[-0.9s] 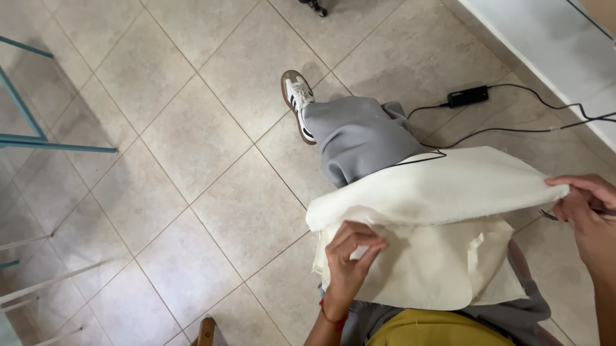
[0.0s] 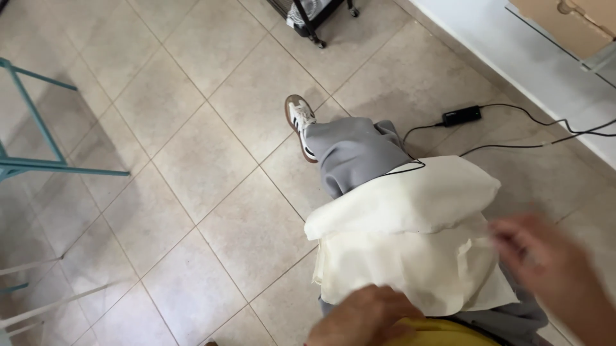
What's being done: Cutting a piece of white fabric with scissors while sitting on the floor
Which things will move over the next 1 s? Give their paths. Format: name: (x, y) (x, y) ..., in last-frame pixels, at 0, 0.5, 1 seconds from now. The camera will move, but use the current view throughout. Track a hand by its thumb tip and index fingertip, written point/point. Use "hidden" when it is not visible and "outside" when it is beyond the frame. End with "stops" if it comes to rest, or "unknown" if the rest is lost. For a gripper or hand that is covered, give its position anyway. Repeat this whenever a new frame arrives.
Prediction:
metal scissors: (484, 289) (451, 340) (451, 340)
left hand: (415, 327)/(423, 320) (372, 261)/(350, 212) (385, 268)/(388, 212)
right hand: (492, 247)/(489, 233) (488, 322)/(474, 200) (545, 305)/(448, 198)

